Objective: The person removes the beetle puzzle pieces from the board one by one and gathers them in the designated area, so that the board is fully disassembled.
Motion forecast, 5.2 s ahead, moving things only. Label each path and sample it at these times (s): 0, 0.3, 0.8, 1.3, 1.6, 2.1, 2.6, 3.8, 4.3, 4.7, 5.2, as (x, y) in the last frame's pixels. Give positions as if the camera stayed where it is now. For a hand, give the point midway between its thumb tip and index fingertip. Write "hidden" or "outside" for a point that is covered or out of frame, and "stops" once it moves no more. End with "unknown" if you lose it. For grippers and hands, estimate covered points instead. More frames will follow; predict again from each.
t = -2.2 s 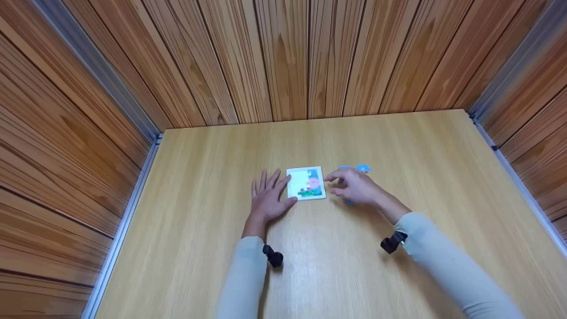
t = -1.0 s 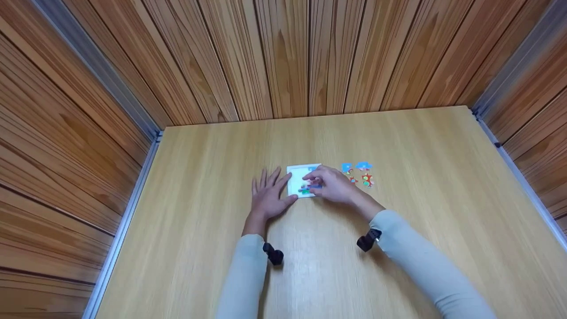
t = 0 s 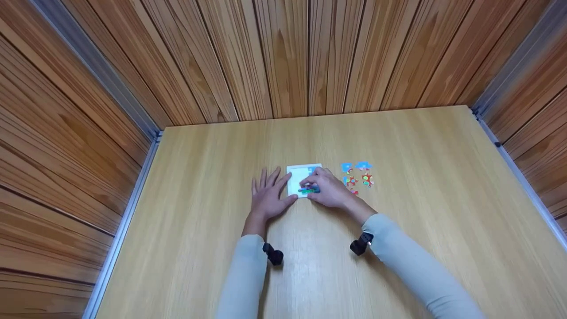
green puzzle piece: (305, 190) (305, 190) (305, 190) (305, 190) (305, 190) (306, 191) (306, 191) (306, 190) (310, 190) (313, 188) (324, 184)
right hand: (308, 192) (308, 193) (308, 193) (308, 192) (310, 193) (309, 193) (310, 193) (309, 193) (313, 192) (316, 190) (325, 186)

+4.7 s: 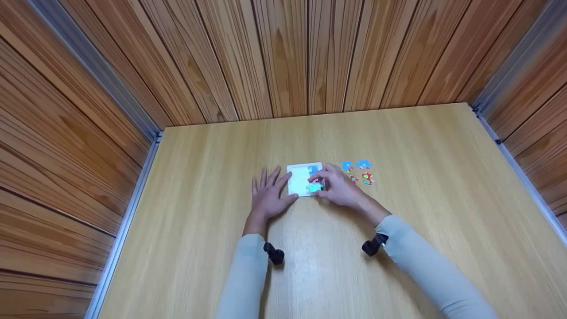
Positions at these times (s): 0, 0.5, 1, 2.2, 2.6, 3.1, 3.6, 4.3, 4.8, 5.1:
green puzzle piece: (314, 187) (324, 183) (333, 181) (363, 184) (369, 188) (371, 192) stops
right hand: (316, 189) (325, 185) (335, 183) (365, 186) (372, 191) (373, 195) (372, 197) (373, 194) (368, 190) (361, 190)

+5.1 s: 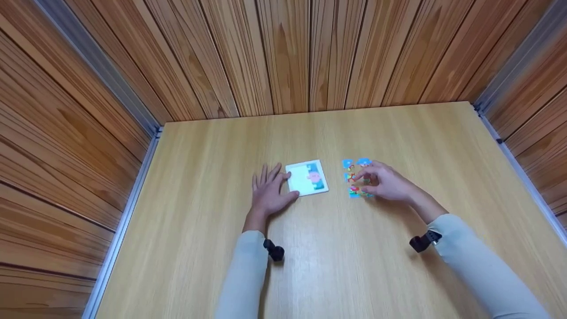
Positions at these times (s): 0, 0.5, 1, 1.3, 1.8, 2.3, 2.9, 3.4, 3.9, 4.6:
blue corner puzzle piece: (312, 167) (312, 167) (312, 167) (312, 167) (312, 167) (312, 167) (312, 178) (312, 180) stops
right hand: (362, 187) (349, 186) (339, 183) (333, 183) (323, 180) (313, 179) (310, 181) (311, 184) (312, 188) (312, 189)

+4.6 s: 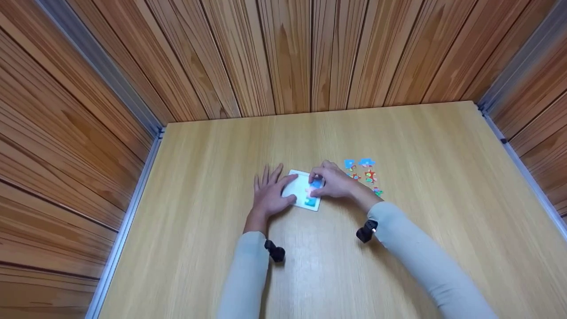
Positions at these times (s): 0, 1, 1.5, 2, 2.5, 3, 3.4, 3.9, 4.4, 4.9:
blue corner puzzle piece: (316, 183) (316, 182) (316, 181) (316, 181) (317, 180) (317, 179) (320, 174) (325, 168) (339, 164) (353, 162)
right hand: (314, 190) (314, 186) (315, 183) (316, 184) (317, 183) (318, 179) (322, 175) (329, 168) (342, 163) (358, 160)

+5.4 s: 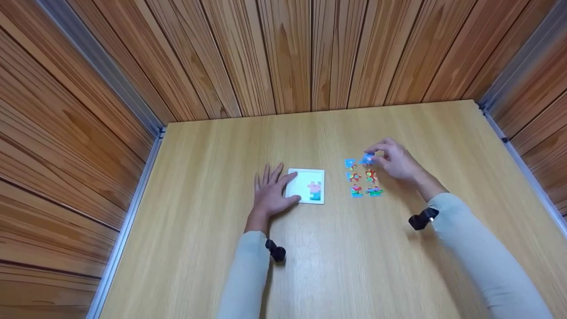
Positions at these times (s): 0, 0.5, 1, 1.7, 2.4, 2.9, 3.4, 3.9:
blue corner puzzle piece: (369, 157) (381, 160) stops
right hand: (372, 156) (385, 159) (387, 164) (387, 163) (387, 163) (382, 161) (368, 161) (352, 166)

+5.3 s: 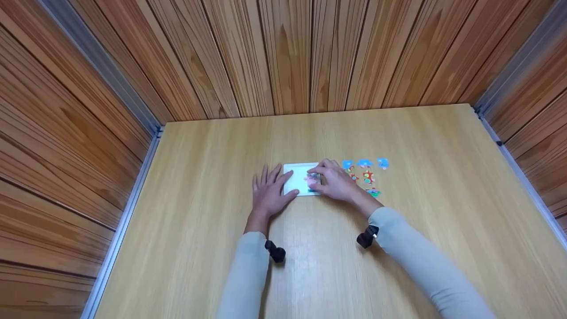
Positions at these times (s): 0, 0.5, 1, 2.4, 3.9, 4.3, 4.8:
pink pig puzzle piece: (311, 179) (311, 180) (311, 179) (313, 176) (345, 169) (355, 166) (369, 162)
right hand: (312, 180) (311, 182) (312, 183) (316, 177) (348, 169) (359, 167) (372, 163)

